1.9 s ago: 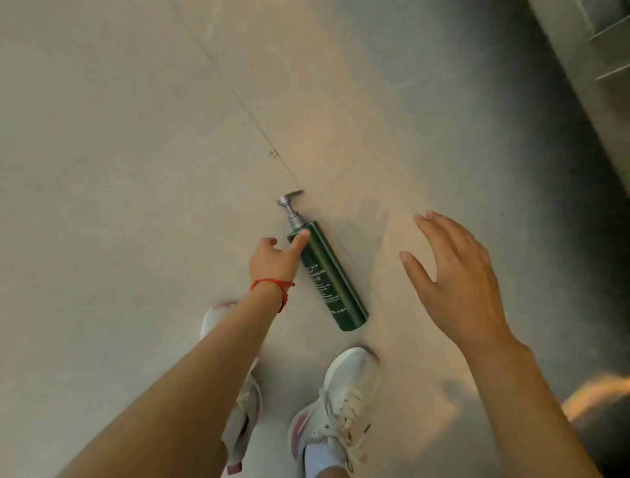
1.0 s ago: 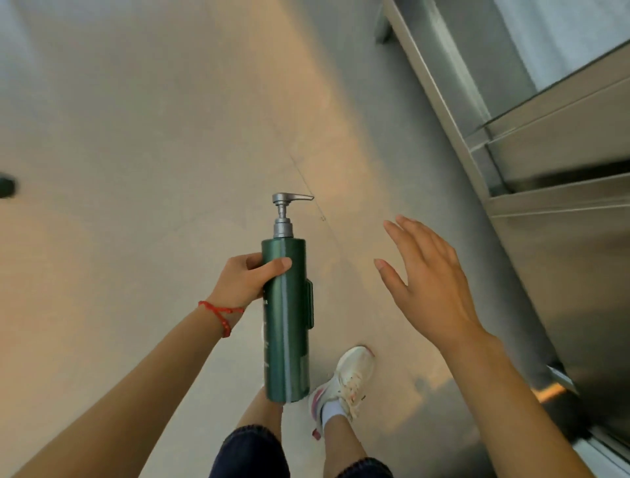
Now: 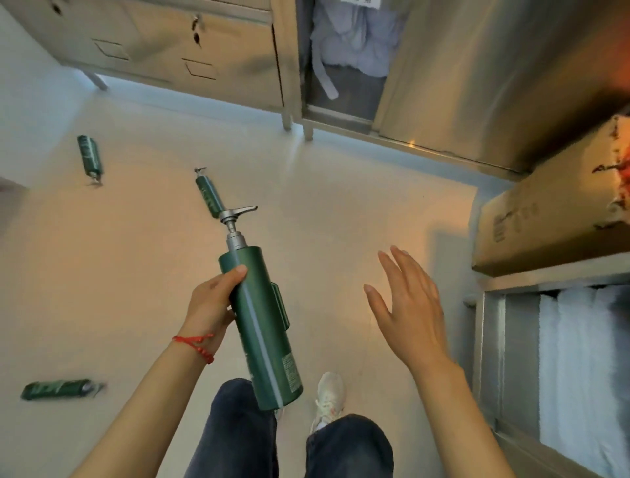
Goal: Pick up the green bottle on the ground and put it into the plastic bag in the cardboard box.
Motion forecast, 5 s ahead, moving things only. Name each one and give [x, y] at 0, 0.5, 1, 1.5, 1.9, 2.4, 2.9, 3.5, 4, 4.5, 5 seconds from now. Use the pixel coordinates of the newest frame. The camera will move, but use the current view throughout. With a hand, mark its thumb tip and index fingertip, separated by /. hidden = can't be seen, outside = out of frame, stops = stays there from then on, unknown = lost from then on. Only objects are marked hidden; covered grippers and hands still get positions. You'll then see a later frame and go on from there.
green pump bottle: [259, 320] [114, 238] [86, 142] [122, 141] [163, 182] [166, 201] [123, 159] [36, 55] outside outside outside
green pump bottle: [209, 195] [209, 195] [209, 195] [209, 195] [209, 195] [204, 200] [170, 153] [120, 57] outside [332, 34] [471, 42]
left hand: [245, 266]/[252, 275] [99, 197]/[109, 206] [72, 118]/[78, 126] [115, 126]/[117, 130] [158, 170]/[159, 174] [162, 189]/[163, 192] [122, 146]/[120, 148] [41, 36]/[42, 39] outside outside outside
right hand: [370, 287]/[381, 255] [188, 173]/[200, 147] [145, 99]/[154, 83] [161, 120]/[165, 112] [193, 169]/[202, 165] [189, 184]/[195, 184] [155, 127]/[156, 131] [105, 11]/[104, 15] outside outside outside

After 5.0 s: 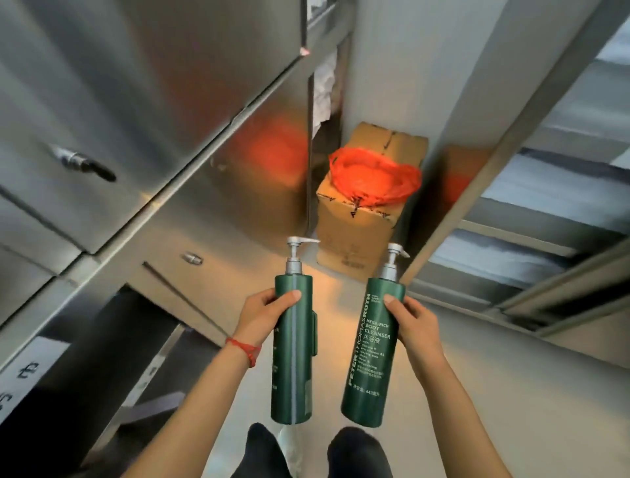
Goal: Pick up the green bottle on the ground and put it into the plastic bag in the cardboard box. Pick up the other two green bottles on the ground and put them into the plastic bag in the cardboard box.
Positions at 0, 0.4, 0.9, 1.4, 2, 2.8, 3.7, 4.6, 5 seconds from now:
green pump bottle: [292, 342] [331, 245] [360, 171] [373, 137] [377, 150] stops
green pump bottle: [373, 346] [400, 252] [410, 171] [406, 139] [401, 149] [399, 153] [393, 155] stops
left hand: [297, 292]/[297, 296] [342, 203]/[341, 206] [369, 133]/[368, 134] [381, 124]/[382, 109] [383, 146]/[378, 134] [386, 147]/[383, 134] [378, 138]/[373, 131] [387, 190]/[387, 175] [421, 217]/[431, 201]
right hand: [381, 298]/[380, 297] [411, 211]/[410, 212] [419, 138]/[422, 138] [408, 123]/[422, 115] [393, 142]/[406, 136] [391, 145]/[404, 137] [395, 142]/[408, 137] [418, 203]/[431, 195] [472, 250]/[497, 249]

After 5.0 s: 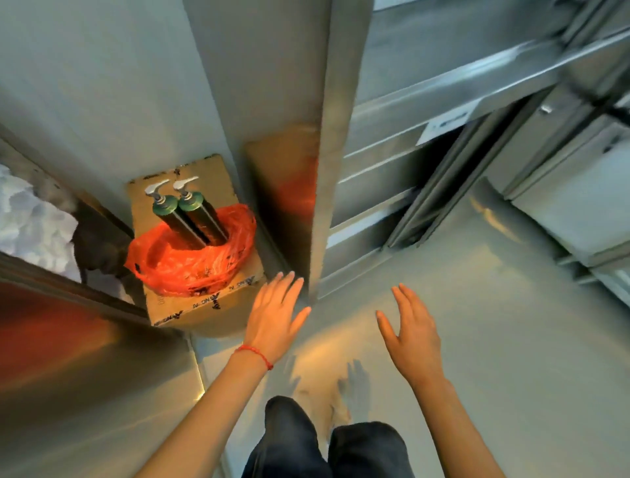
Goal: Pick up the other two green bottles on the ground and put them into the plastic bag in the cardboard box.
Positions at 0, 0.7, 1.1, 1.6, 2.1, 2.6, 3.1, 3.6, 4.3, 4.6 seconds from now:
left hand: [304, 312]/[297, 283] outside/[615, 355] outside outside outside outside outside outside outside outside
right hand: [379, 314]/[394, 289] outside outside outside outside unknown

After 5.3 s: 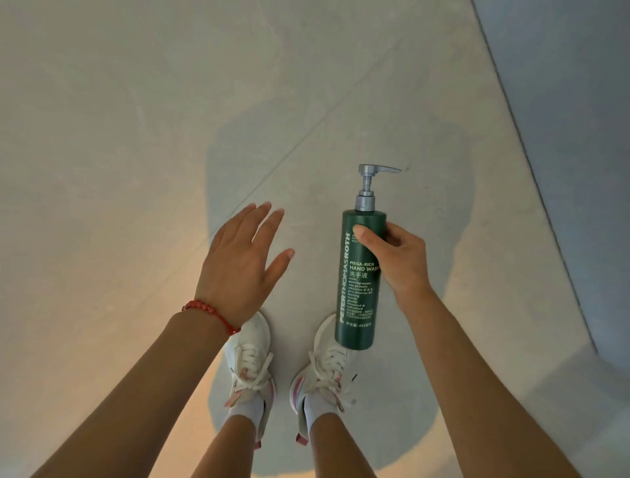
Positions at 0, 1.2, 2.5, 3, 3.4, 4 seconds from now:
green pump bottle: [360, 273] hidden hidden hidden outside outside

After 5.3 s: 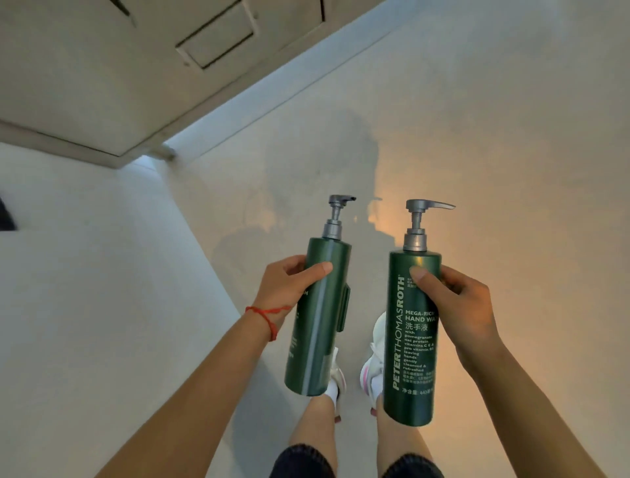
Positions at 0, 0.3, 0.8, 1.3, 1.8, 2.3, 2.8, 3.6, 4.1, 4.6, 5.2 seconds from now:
green pump bottle: [318, 309] [403, 417] hidden hidden hidden hidden hidden hidden hidden hidden hidden
left hand: [330, 266]/[327, 263] [406, 276]/[405, 273] unknown
right hand: [409, 269]/[406, 274] [618, 306]/[597, 326] unknown

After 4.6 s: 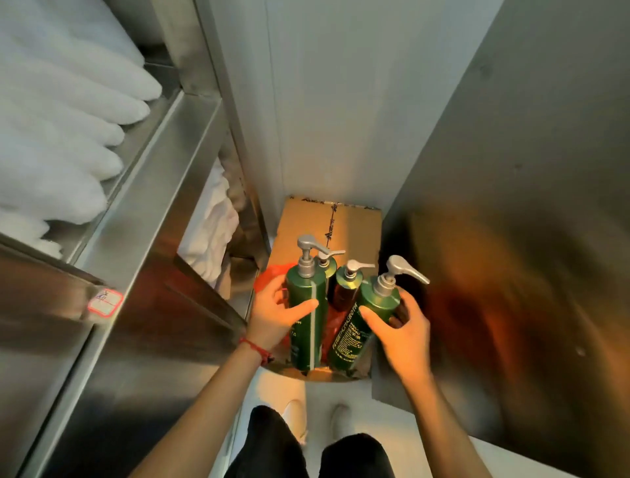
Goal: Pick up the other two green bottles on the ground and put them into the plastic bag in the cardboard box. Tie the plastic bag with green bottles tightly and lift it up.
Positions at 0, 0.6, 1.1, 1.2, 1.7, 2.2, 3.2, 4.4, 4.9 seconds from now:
green pump bottle: [362, 323] [339, 300] [332, 309] [332, 309] [328, 313] [332, 305] stops
green pump bottle: [307, 313] [304, 289] [306, 299] [306, 301] [302, 306] [306, 293] [306, 293] [306, 293] hidden
red plastic bag: [329, 317] [329, 317] [329, 317] [329, 317] [329, 317] [329, 317] [321, 305] [328, 286] [334, 282]
left hand: [316, 305]/[306, 275] [314, 314]/[305, 282] [317, 323]/[311, 294] [316, 324]/[311, 295] [313, 324]/[303, 296] [302, 323]/[291, 296] [265, 300]/[264, 299] [303, 240]/[305, 233] [351, 230]/[357, 215]
right hand: [358, 312]/[377, 284] [336, 316]/[351, 295] [330, 324]/[343, 301] [329, 325]/[343, 299] [328, 327]/[342, 301] [341, 335]/[353, 308] [380, 300]/[383, 301] [376, 255]/[378, 252] [358, 238]/[357, 233]

